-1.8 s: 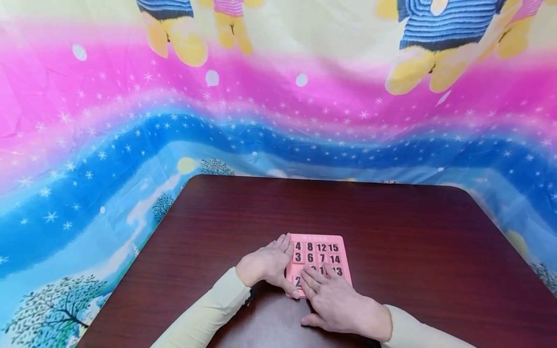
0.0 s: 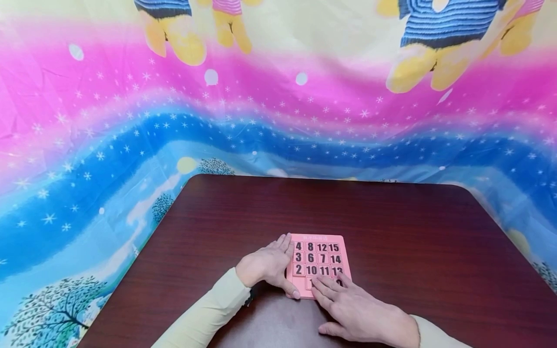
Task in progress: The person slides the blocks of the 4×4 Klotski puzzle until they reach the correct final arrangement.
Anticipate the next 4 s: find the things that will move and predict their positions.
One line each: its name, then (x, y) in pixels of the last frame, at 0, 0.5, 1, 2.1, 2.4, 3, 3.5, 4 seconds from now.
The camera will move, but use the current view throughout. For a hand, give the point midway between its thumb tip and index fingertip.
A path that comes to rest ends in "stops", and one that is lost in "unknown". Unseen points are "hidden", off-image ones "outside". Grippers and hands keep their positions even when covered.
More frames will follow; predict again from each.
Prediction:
pink tile number 1: (312, 283) (305, 284) (299, 284) stops
pink tile number 5: hidden hidden hidden (324, 284) (320, 284) (316, 284) stops
right hand: (317, 309) (310, 310) (306, 308) (334, 306) (329, 305) unknown

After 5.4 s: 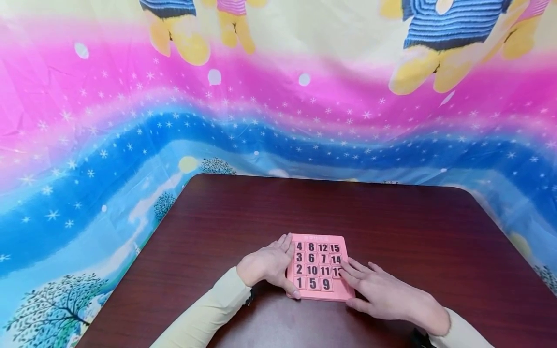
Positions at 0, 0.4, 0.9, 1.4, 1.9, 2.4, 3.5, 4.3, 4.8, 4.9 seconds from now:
pink tile number 13: (338, 273) (338, 274) (340, 284) stops
pink tile number 14: (336, 260) (336, 260) (336, 260) (336, 260) (336, 260) (336, 260) (338, 272) stops
right hand: (345, 289) (344, 292) (346, 302) (345, 304) (341, 283) (340, 278) (343, 295) (334, 263) stops

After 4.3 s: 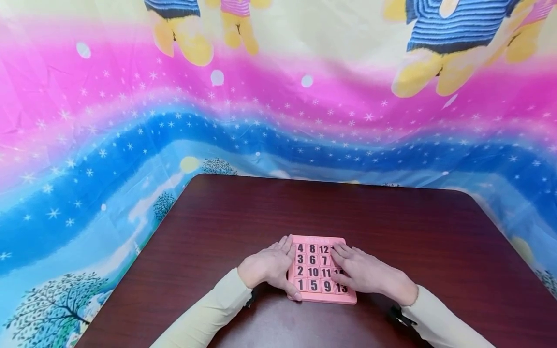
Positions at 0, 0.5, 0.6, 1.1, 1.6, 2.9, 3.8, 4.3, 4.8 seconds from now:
pink tile number 15: (336, 250) (336, 252) (336, 254) (338, 262) hidden hidden hidden hidden hidden
pink tile number 12: (324, 249) (324, 249) (324, 249) (324, 249) (324, 249) (336, 250) stops
pink tile number 8: (312, 248) (312, 248) (312, 248) (312, 248) (312, 248) (312, 248) (314, 248) (317, 249) (325, 250)
right hand: (335, 265) (335, 267) (335, 269) (336, 279) (333, 271) (336, 266) (312, 264) (316, 264) (328, 265)

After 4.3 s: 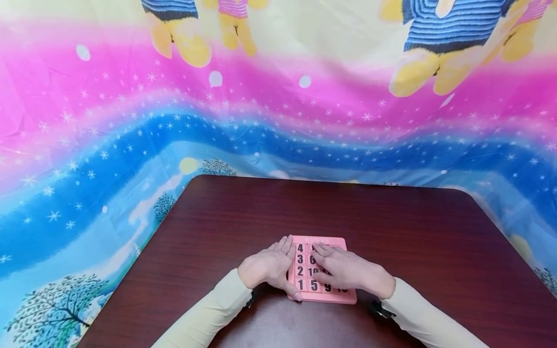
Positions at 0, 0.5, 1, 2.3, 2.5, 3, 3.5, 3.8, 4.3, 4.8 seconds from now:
pink tile number 4: (300, 248) (300, 248) (300, 248) (312, 248) stops
pink tile number 3: (300, 259) (300, 259) (300, 259) (300, 259) (300, 259) (300, 260) (301, 255) (301, 248) stops
right hand: (315, 264) (327, 265) (314, 265) (316, 264) (315, 265) (301, 278) (302, 272) (302, 266) (304, 282) (305, 289)

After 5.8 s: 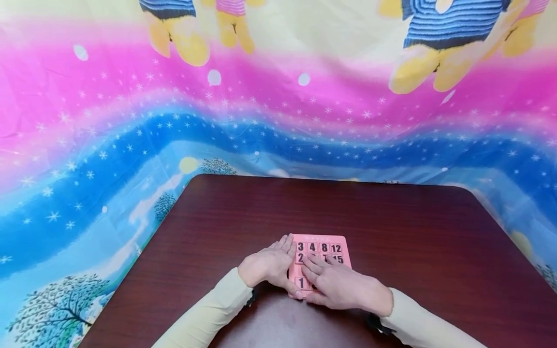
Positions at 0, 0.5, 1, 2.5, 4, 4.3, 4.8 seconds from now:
pink tile number 1: (301, 283) (301, 283) (302, 283) (300, 270) stops
pink tile number 5: hidden hidden hidden (315, 283) (302, 283) stops
right hand: (306, 282) (312, 307) (310, 304) (320, 302) (321, 302) (335, 298) (333, 300)

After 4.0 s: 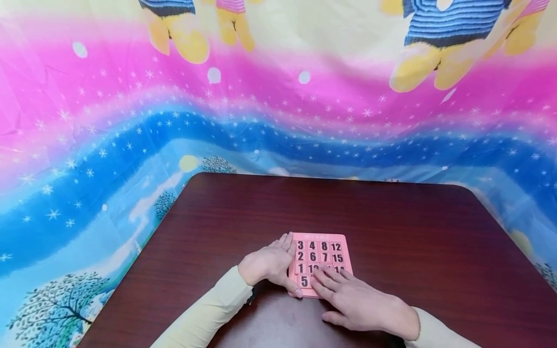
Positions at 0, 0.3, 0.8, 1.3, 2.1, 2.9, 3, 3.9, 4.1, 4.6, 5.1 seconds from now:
pink tile number 9: hidden (328, 283) (325, 282) (315, 282) stops
pink tile number 13: hidden hidden hidden hidden (341, 283) (338, 284) (336, 284) (327, 283) stops
pink tile number 14: (339, 270) (339, 270) (339, 270) (339, 270) (339, 270) (339, 270) (339, 270) (339, 270) (340, 271) (340, 282) (341, 284)
right hand: (321, 301) (335, 297) (333, 298) (319, 298) (345, 293) (341, 297) (340, 297) (339, 279) (340, 280) (341, 294) (341, 277)

